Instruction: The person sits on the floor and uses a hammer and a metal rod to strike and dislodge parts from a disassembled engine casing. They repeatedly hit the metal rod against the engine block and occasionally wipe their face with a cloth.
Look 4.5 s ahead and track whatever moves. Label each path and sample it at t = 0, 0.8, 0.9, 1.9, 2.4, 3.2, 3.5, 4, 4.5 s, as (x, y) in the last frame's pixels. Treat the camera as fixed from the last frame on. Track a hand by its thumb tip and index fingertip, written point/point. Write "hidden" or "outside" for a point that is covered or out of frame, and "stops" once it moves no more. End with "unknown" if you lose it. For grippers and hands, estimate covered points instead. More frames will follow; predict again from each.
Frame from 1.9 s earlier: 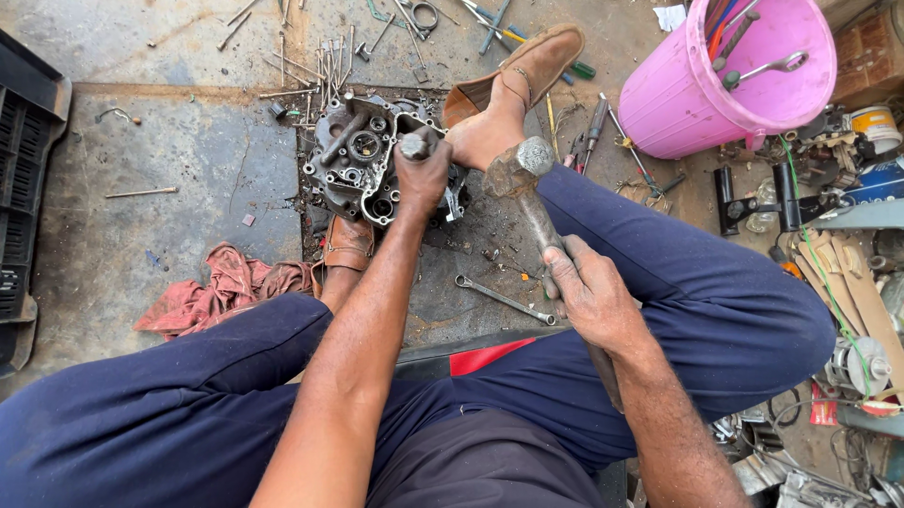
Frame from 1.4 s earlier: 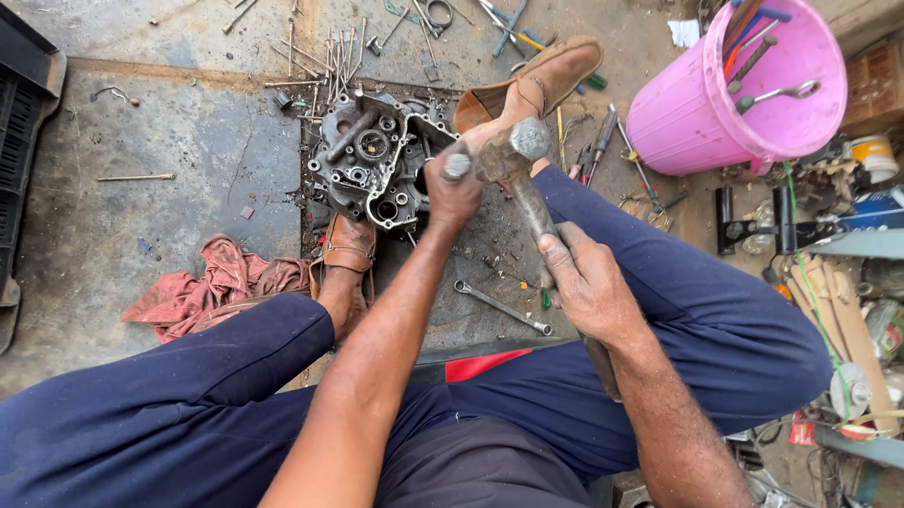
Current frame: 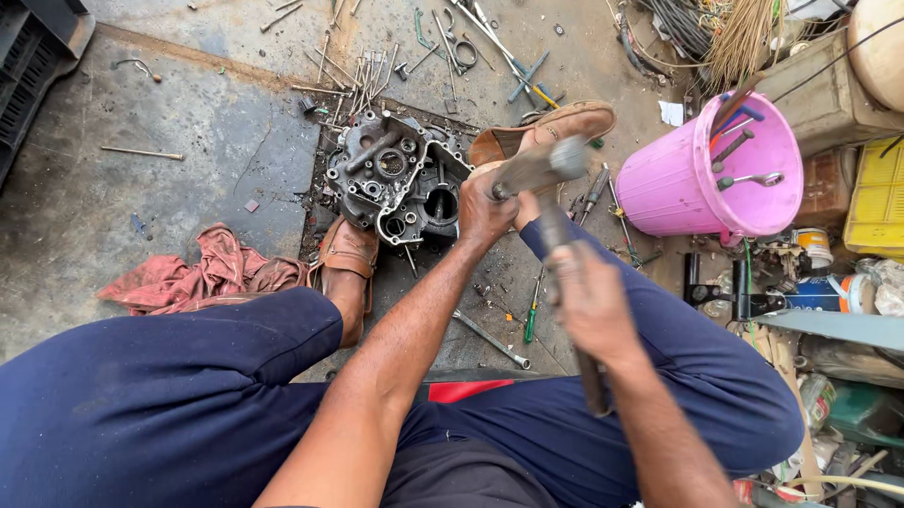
sledge hammer with metal handle: (554, 229) (570, 251) (584, 225) (569, 223) (582, 225) (596, 242) (620, 249) (717, 283) (583, 274)
thick metal rod: (499, 190) (510, 205) (511, 185) (487, 187) (494, 194) (463, 177) (457, 180) (503, 232) (470, 208)
left hand: (516, 191)/(514, 170) (516, 185)/(508, 175) (517, 187)/(510, 173) (512, 179)/(503, 183) (523, 191)/(505, 193) (490, 179)/(481, 171) (486, 181)/(477, 186) (515, 233)/(511, 226) (488, 207)/(483, 206)
right hand: (562, 254)/(552, 271) (577, 267)/(565, 289) (595, 253)/(577, 273) (570, 247)/(560, 256) (585, 258)/(575, 256) (601, 266)/(583, 283) (625, 271)/(596, 289) (659, 331)/(639, 318) (593, 293)/(561, 310)

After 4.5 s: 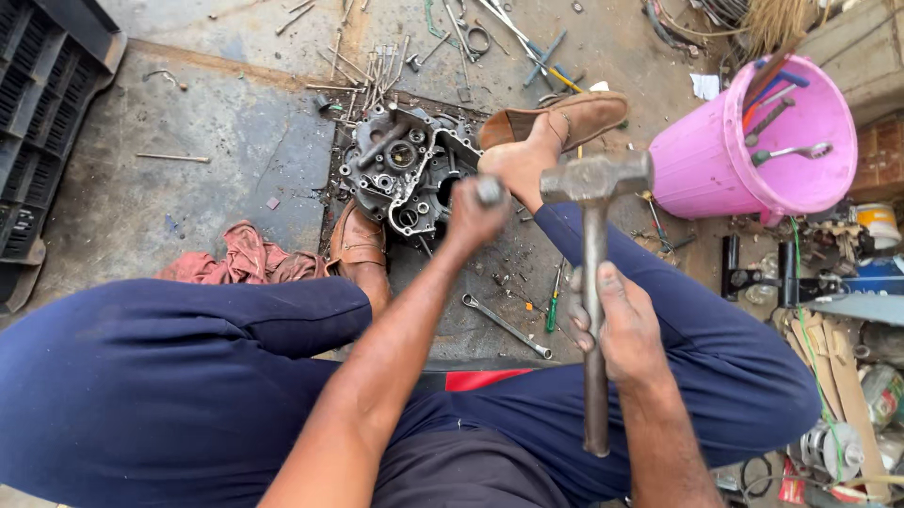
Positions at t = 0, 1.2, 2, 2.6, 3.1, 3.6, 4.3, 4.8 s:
sledge hammer with metal handle: (595, 247) (467, 265) (456, 262) (505, 224) (481, 224) (686, 162) (736, 204) (549, 219)
thick metal rod: (487, 190) (244, 184) stops
grey engine casing half: (407, 169) (407, 169) (404, 177) (411, 154) (412, 156) (414, 160) (413, 153) (409, 143)
left hand: (505, 189)/(500, 189) (227, 105)/(179, 75) (333, 163)/(322, 178) (379, 165)/(340, 171) (379, 171)/(344, 170) (381, 168)/(350, 162) (376, 168)/(353, 153) (375, 165)/(353, 174)
right hand: (604, 266)/(572, 286) (453, 278)/(464, 285) (445, 278)/(453, 282) (492, 236)/(500, 245) (490, 247)/(488, 238) (655, 227)/(620, 218) (612, 230)/(588, 233) (550, 261)/(542, 282)

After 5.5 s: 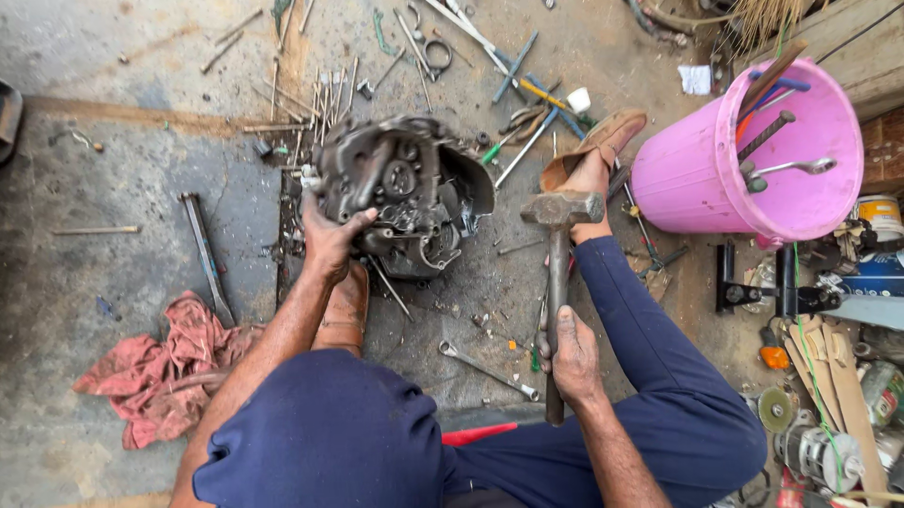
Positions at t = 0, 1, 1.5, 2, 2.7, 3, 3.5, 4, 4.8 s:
sledge hammer with metal handle: (558, 271) (484, 277) (464, 284) (592, 229) (759, 218) (483, 279) (817, 313) (533, 262) (803, 339)
grey engine casing half: (400, 183) (389, 206) (396, 210) (401, 209) (397, 214) (391, 205) (397, 209) (400, 219) (404, 219)
left hand: (371, 212)/(334, 186) (339, 226)/(321, 203) (365, 195)/(317, 200) (350, 175)/(324, 200) (339, 173)/(312, 196) (342, 179)/(317, 199) (342, 177)/(323, 203) (342, 187)/(322, 209) (343, 188)/(324, 214)
right hand: (565, 310)/(541, 328) (496, 310)/(491, 326) (475, 306)/(478, 318) (584, 309)/(581, 297) (567, 282)/(575, 266) (531, 235)/(544, 215) (540, 254)/(546, 245) (535, 321)/(527, 329) (502, 321)/(511, 317)

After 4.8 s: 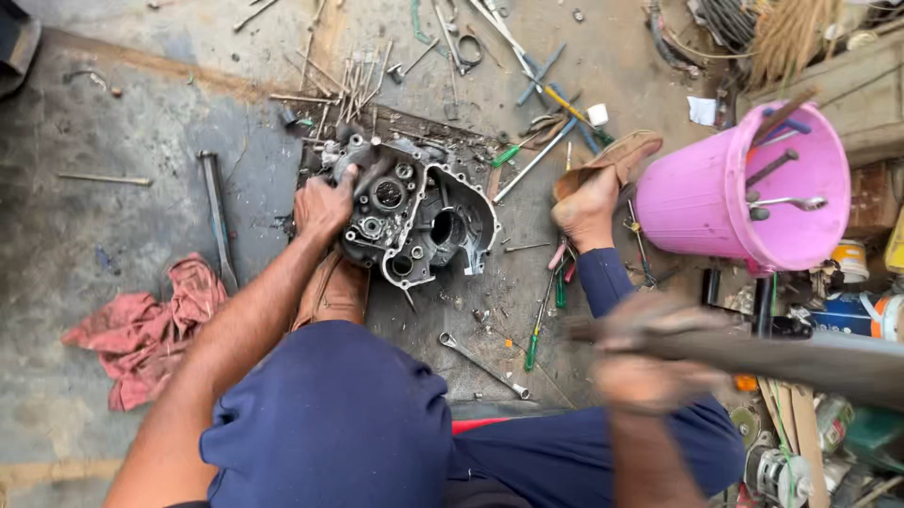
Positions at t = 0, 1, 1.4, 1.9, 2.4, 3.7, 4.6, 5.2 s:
sledge hammer with metal handle: (777, 358) (496, 270) (545, 303) (786, 320) (598, 245) (762, 307) (460, 285) (503, 298)
grey engine casing half: (410, 209) (396, 219) (408, 210) (403, 217) (398, 226) (394, 210) (401, 202) (397, 214)
right hand: (497, 319)/(505, 317) (496, 310)/(491, 333) (482, 317)/(486, 320) (576, 309)/(559, 305) (564, 323)/(552, 316) (530, 326)/(523, 325) (474, 329)/(471, 321) (503, 335)/(490, 337)

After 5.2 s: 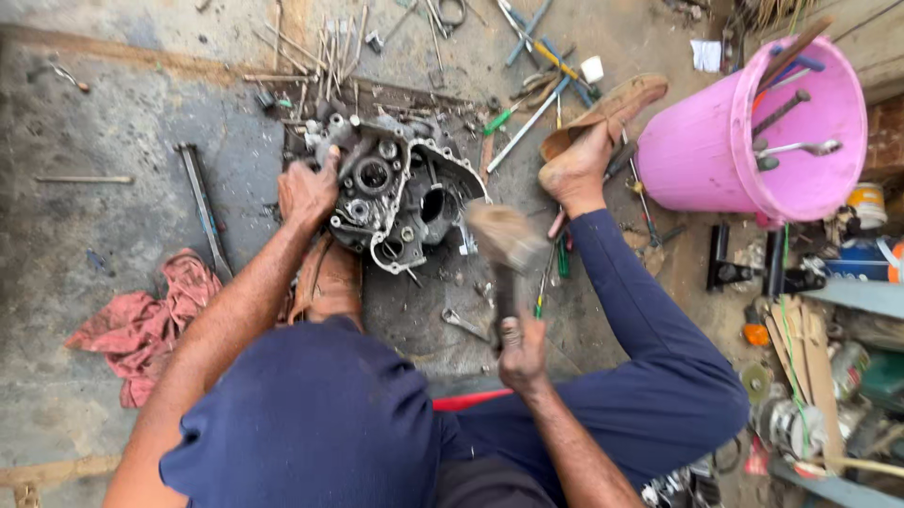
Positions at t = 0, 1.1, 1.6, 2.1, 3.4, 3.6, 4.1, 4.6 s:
sledge hammer with metal handle: (506, 275) (564, 239) (544, 247) (519, 246) (534, 244) (572, 241) (561, 233) (516, 227)
grey engine casing half: (395, 190) (402, 200) (400, 199) (402, 210) (393, 216) (387, 214) (384, 212) (376, 216)
left hand: (337, 149)/(314, 176) (342, 172)/(314, 169) (338, 150)/(323, 163) (331, 187)/(331, 207) (330, 198)/(311, 206) (325, 195)/(310, 207) (322, 202)/(304, 201) (323, 205)/(302, 200)
right hand: (506, 314)/(493, 315) (554, 282)/(527, 296) (532, 295)/(510, 311) (505, 289)/(497, 301) (522, 297)/(508, 301) (540, 295)/(527, 286) (534, 295)/(524, 284) (526, 280)/(523, 275)

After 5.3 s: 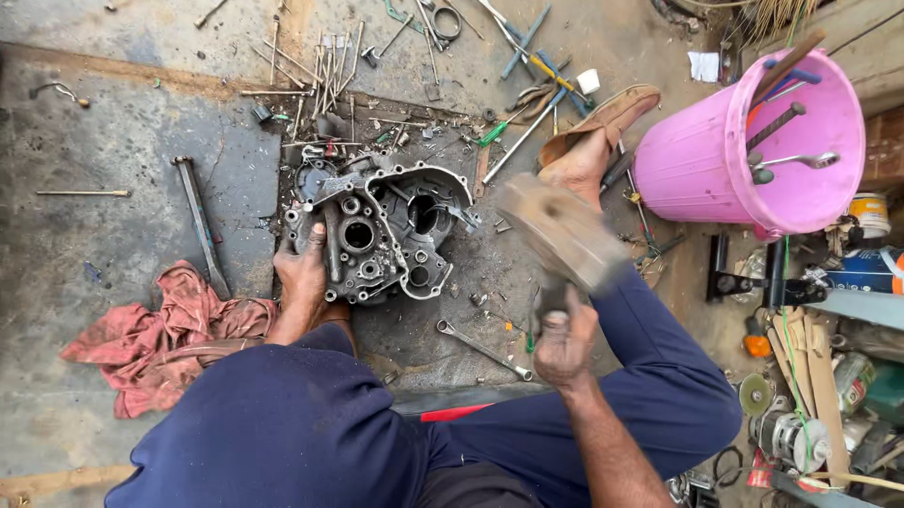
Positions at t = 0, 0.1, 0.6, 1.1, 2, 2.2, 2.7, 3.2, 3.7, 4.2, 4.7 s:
sledge hammer with metal handle: (558, 268) (561, 275) (519, 270) (533, 286) (560, 289) stops
grey engine casing half: (381, 233) (381, 230) (382, 231) (377, 222) (390, 201) (388, 207) (415, 158) (421, 154) (415, 154) (423, 153) (441, 154)
left hand: (323, 225)/(307, 221) (323, 225)/(309, 220) (321, 222)/(309, 221) (318, 202)/(290, 222) (311, 170)/(298, 186) (290, 154)/(284, 212) (377, 146)/(355, 158) (389, 173)/(350, 142) (391, 165)/(348, 153) (396, 183)/(362, 154) (401, 176)/(378, 142)
right hand: (544, 304)/(529, 298) (534, 296)/(524, 292) (522, 300)/(509, 317) (499, 304)/(502, 321) (475, 220)/(494, 189) (490, 229)/(500, 214) (503, 183)/(498, 224) (468, 209)/(470, 213) (461, 217)/(463, 221) (442, 251)/(459, 243) (440, 255)/(453, 254)

